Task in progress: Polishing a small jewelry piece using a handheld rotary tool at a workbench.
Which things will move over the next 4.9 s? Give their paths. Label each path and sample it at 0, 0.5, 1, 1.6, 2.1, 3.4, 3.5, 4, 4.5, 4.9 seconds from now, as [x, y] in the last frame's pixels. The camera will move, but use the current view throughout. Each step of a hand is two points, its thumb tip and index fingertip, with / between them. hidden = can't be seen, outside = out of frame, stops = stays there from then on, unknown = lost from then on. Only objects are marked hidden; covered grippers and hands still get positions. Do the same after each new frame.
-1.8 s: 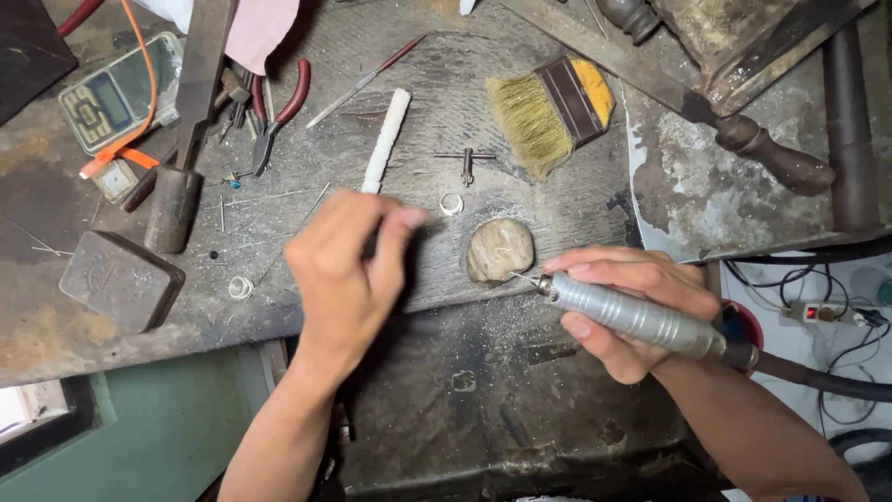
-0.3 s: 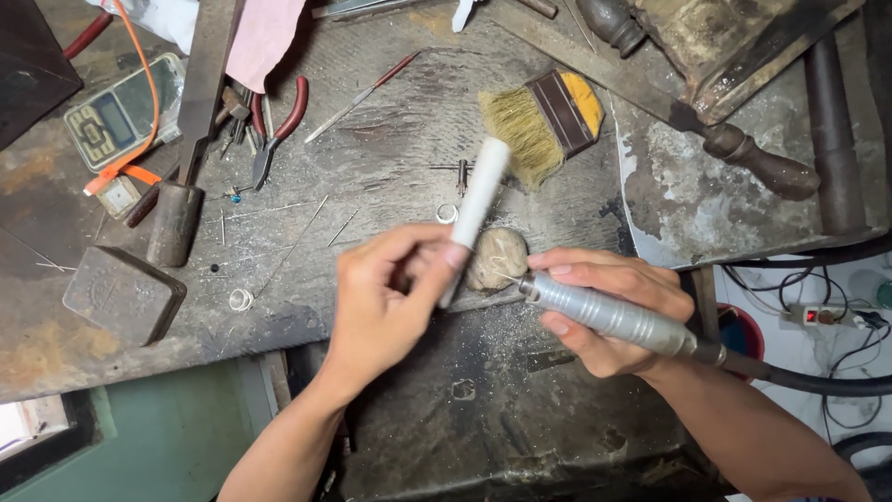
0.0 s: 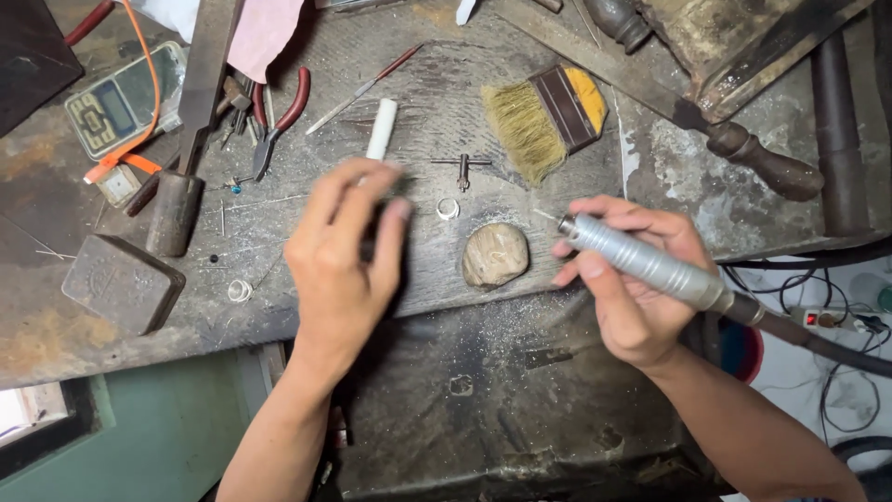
silver rotary tool handpiece: [647, 262] [649, 244] [622, 274] [627, 258] [622, 262] [618, 256] [619, 258] [604, 259] [630, 282] [616, 280]
white wax candle stick: [376, 151] [341, 162] stops
small silver ring: [447, 208] [467, 213] [507, 230] [503, 225] [504, 224] [503, 230] [503, 229] [506, 230] [499, 224] [499, 223]
left hand: [399, 197]/[395, 171] [469, 223]/[472, 197] [496, 231]/[509, 224] [492, 225]/[497, 228] [495, 222]/[503, 221] [494, 227]/[470, 241] [495, 227]/[470, 238] [498, 226]/[474, 238] [491, 224]/[486, 231] [489, 224]/[496, 224]
right hand: [580, 256]/[609, 226] [597, 249]/[610, 212] [566, 267]/[582, 236] [580, 256]/[604, 227] [566, 262]/[598, 229] [546, 255]/[563, 222] [545, 258]/[561, 225] [532, 262]/[549, 218] [568, 270]/[590, 235] [554, 270]/[569, 235]

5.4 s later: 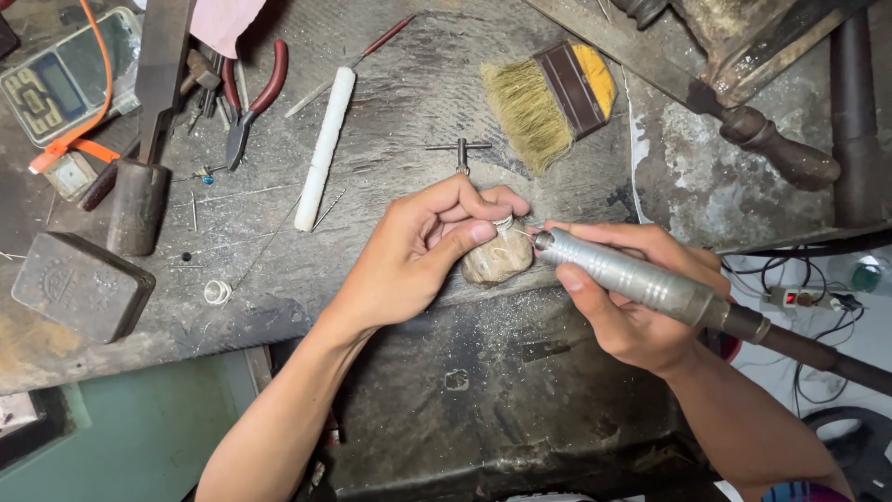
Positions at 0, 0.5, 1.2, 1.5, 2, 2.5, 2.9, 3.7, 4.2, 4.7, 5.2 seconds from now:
silver rotary tool handpiece: [631, 278] [630, 276] [628, 261] [626, 264] [622, 270] [622, 270] [611, 282] [645, 265] [633, 251] [629, 254] [626, 255]
left hand: [492, 225]/[486, 238] [492, 224]/[495, 229] [493, 228]/[485, 238] [492, 228]/[484, 238] [491, 230]/[475, 241] [492, 226]/[470, 242] [494, 230]/[474, 244] [486, 210]/[509, 191] [486, 206]/[507, 192] [486, 204]/[503, 194] [487, 209]/[489, 199]
right hand: [563, 268]/[577, 232] [560, 267]/[576, 231] [543, 257]/[565, 217] [538, 260]/[562, 219] [532, 261]/[556, 223] [533, 261]/[554, 220] [527, 267]/[555, 225] [568, 247]/[593, 203] [562, 235]/[578, 196] [557, 239]/[574, 198] [560, 245]/[583, 200]

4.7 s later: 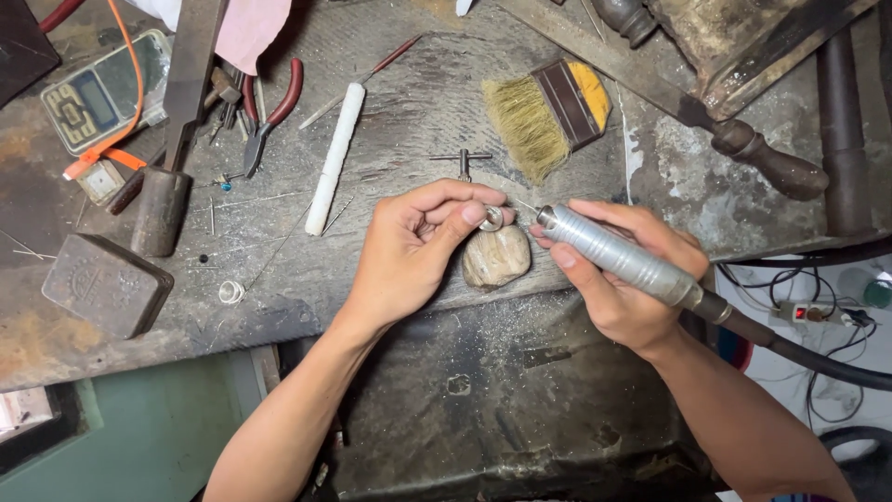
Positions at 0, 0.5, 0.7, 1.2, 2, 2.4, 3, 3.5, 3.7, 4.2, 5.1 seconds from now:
silver rotary tool handpiece: [620, 257] [619, 259] [618, 258] [640, 249] [654, 243] [632, 257] [623, 259] [623, 256] stops
left hand: [485, 209]/[502, 200] [486, 213]/[488, 205] [491, 224]/[493, 205] [496, 230]/[511, 212] [491, 232]/[490, 235] [485, 227]/[493, 230] [487, 224]/[498, 220] [492, 231]/[498, 230] [490, 233]/[494, 232] [493, 233]/[480, 246] [495, 231]/[470, 245]
right hand: [552, 242]/[569, 204] [556, 249]/[577, 206] [555, 249]/[576, 207] [577, 234]/[603, 207] [598, 241]/[658, 200] [582, 260]/[613, 227] [568, 268]/[604, 229] [565, 261]/[604, 229] [564, 260]/[603, 227] [562, 258]/[597, 225] [544, 256]/[562, 222]

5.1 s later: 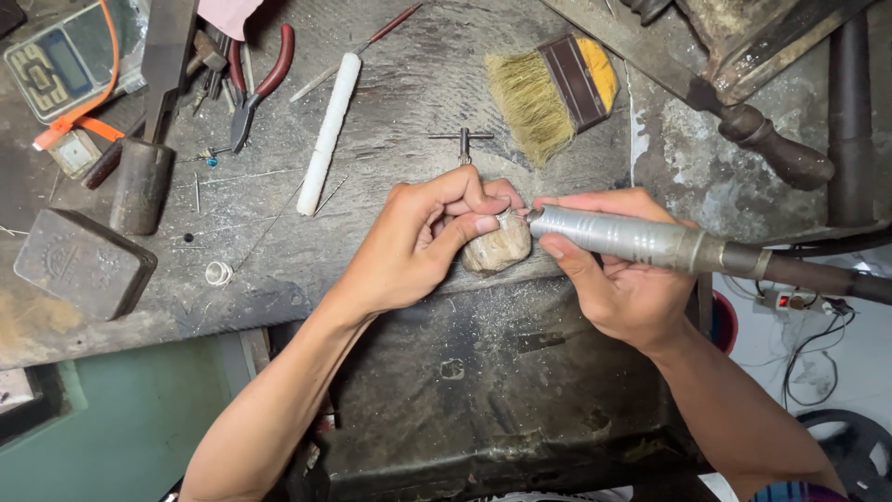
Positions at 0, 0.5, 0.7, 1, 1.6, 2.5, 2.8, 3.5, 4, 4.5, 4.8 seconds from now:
silver rotary tool handpiece: [624, 237] [626, 238] [618, 241] [653, 260] [640, 258] [650, 236] [641, 242] [644, 243] [458, 72] [430, 71] [591, 104]
left hand: [497, 214]/[472, 228] [498, 215]/[472, 230] [500, 217]/[474, 231] [492, 211]/[484, 221] [493, 206]/[508, 199] [500, 219]/[502, 219] [499, 221]/[501, 217] [499, 217]/[504, 207] [481, 221]/[473, 231] stops
right hand: [547, 241]/[566, 205] [544, 241]/[560, 205] [538, 244]/[564, 206] [581, 254]/[603, 219] [571, 255]/[589, 217] [589, 235]/[616, 195] [575, 244]/[596, 209] [578, 238]/[609, 205] [407, 102]/[406, 58] [381, 96]/[385, 66] [526, 111]/[533, 50]

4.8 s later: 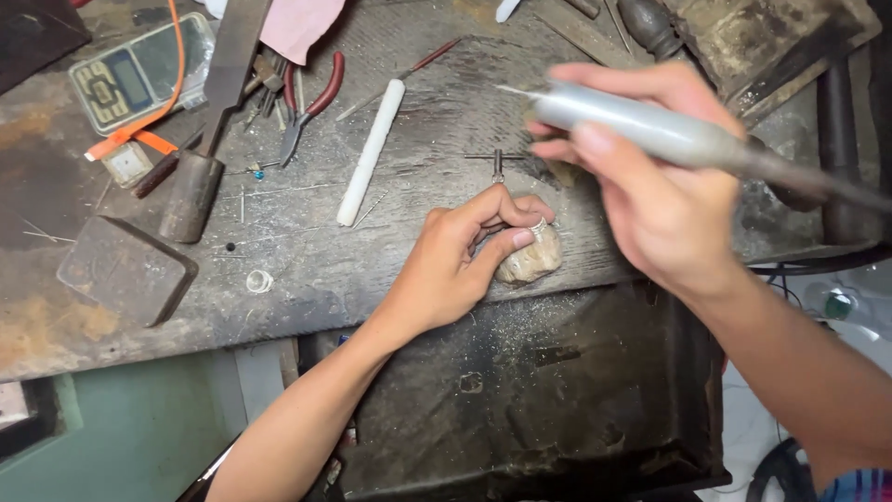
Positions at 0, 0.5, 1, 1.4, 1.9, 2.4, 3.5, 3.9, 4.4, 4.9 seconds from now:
silver rotary tool handpiece: [640, 128] [682, 233] [663, 250] [659, 249] [655, 255] [657, 256] stops
left hand: [526, 230]/[518, 239] [532, 223]/[550, 208] [537, 227]/[531, 232] [535, 227]/[528, 235] [537, 228]/[521, 237] [533, 227]/[520, 236] [540, 229]/[530, 235] [537, 232]/[526, 238] stops
right hand: [581, 133]/[587, 83] [648, 236]/[661, 214] [618, 246]/[650, 222] [613, 245]/[648, 220] [592, 247]/[619, 221] [592, 246]/[615, 223] [605, 258]/[625, 234] [591, 254]/[617, 226] stops

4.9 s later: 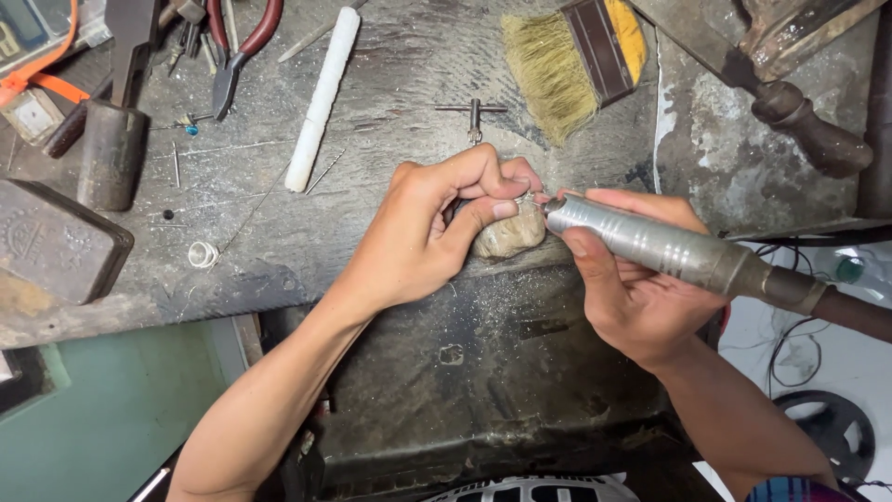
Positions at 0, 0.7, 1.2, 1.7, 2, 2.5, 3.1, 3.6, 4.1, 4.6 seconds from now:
right hand: [571, 229]/[600, 196] [571, 227]/[598, 197] [568, 227]/[601, 197] [554, 232]/[590, 193] [571, 233]/[608, 200] [586, 242]/[610, 209] [565, 247]/[597, 208] [564, 244]/[597, 205] stops

